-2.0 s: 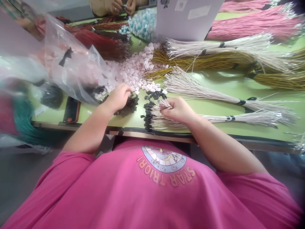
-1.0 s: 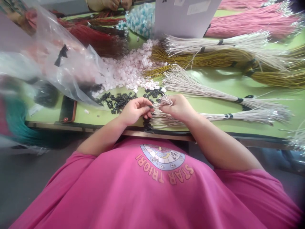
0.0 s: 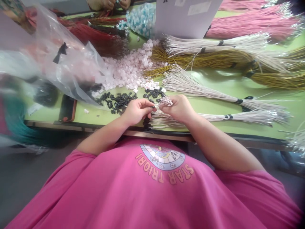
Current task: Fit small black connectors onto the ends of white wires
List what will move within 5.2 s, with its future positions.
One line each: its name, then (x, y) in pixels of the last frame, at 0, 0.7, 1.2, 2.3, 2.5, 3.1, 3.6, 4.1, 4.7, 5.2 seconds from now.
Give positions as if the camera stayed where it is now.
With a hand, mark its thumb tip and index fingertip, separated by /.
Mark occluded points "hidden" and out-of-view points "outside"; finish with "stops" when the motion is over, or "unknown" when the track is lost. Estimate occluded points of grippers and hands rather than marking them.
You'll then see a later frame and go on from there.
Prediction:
left hand: (155, 110)/(154, 107) (141, 107)/(143, 104) (131, 94)/(131, 92) (153, 103)/(151, 102) (153, 106)/(152, 103) (155, 109)/(154, 107) (124, 92)/(128, 90) (128, 92)/(129, 93) (151, 107)/(151, 105) (151, 108)/(151, 105)
right hand: (161, 108)/(163, 111) (159, 107)/(161, 108) (161, 107)/(164, 110) (161, 106)/(168, 108) (161, 106)/(168, 108) (160, 107)/(167, 110) (159, 108)/(162, 110) (161, 106)/(164, 109) (162, 106)/(163, 109) (162, 103)/(169, 107)

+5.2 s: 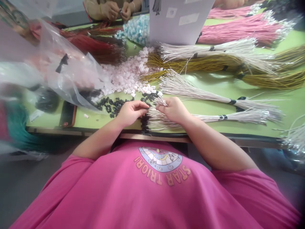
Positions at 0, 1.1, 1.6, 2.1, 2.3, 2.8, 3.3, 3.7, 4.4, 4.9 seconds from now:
left hand: (148, 111)/(148, 108) (149, 111)/(151, 110) (149, 113)/(151, 112) (119, 98)/(121, 99) (118, 97)/(120, 98) (146, 109)/(149, 109) (145, 108)/(149, 108) (150, 111)/(152, 111) (135, 99)/(132, 101) (144, 106)/(145, 108)
right hand: (158, 106)/(165, 110) (155, 110)/(160, 114) (152, 111)/(158, 115) (154, 110)/(157, 114) (155, 110)/(160, 113) (155, 110)/(160, 114) (156, 110)/(158, 115) (155, 112)/(161, 115) (155, 110)/(157, 113) (156, 110)/(161, 112)

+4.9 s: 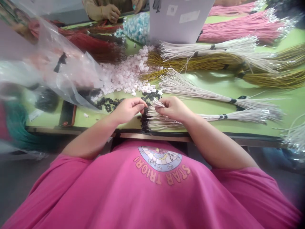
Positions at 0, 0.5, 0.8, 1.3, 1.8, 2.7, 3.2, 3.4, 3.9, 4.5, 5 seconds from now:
small black connector: (146, 106) (151, 108) (152, 109) (154, 110) hidden hidden hidden hidden hidden hidden hidden
left hand: (145, 105)/(145, 107) (153, 111)/(152, 108) (152, 111)/(152, 108) (154, 112)/(154, 110) (151, 114)/(154, 113) (125, 101)/(129, 97) (152, 111)/(152, 107) (152, 109)/(150, 106) (155, 111)/(154, 109) (129, 99)/(133, 96) (140, 105)/(142, 105)

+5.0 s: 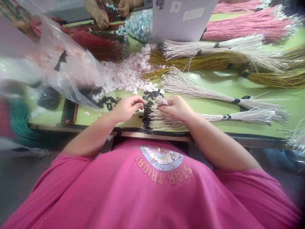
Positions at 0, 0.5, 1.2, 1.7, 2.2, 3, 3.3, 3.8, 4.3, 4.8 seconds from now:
small black connector: (144, 104) (150, 107) (153, 110) hidden hidden hidden hidden hidden hidden hidden
small black connector: hidden hidden hidden hidden (138, 100) (151, 108) (154, 109) hidden hidden hidden
left hand: (142, 104)/(143, 104) (149, 108)/(151, 107) (152, 112)/(153, 112) (136, 99)/(135, 100) (138, 102)/(138, 103) (150, 109)/(151, 107) (155, 110)/(154, 109) (130, 100)/(131, 100) (135, 97)/(135, 99) (150, 109)/(150, 105)

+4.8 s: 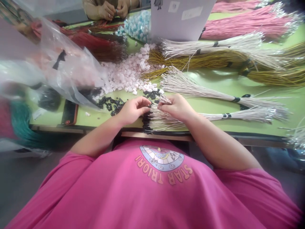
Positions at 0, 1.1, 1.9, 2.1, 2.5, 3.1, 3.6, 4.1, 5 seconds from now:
small black connector: (150, 106) (154, 106) (152, 101) (153, 98) (152, 102) (154, 108) hidden hidden hidden
small black connector: hidden hidden hidden hidden hidden hidden hidden (132, 98) (154, 109)
left hand: (150, 109)/(149, 104) (152, 109)/(154, 107) (152, 102)/(152, 101) (151, 101)/(152, 99) (153, 103)/(153, 102) (153, 111)/(155, 111) (130, 100)/(128, 100) (132, 101)/(133, 98) (154, 111)/(154, 110)

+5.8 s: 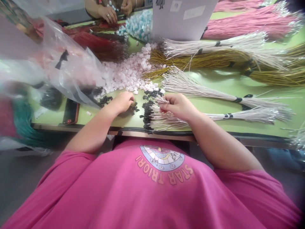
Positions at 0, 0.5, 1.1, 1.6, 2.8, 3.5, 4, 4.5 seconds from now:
small black connector: hidden (150, 103) (152, 105) (156, 107) hidden hidden hidden hidden
small black connector: hidden hidden hidden hidden (138, 99) (152, 106) (154, 107) (155, 106)
left hand: (133, 102)/(134, 102) (152, 105)/(149, 107) (152, 108)/(152, 105) (156, 110)/(156, 109) (140, 103)/(139, 102) (152, 108)/(151, 105) (153, 110)/(153, 107) (154, 109)/(154, 106)

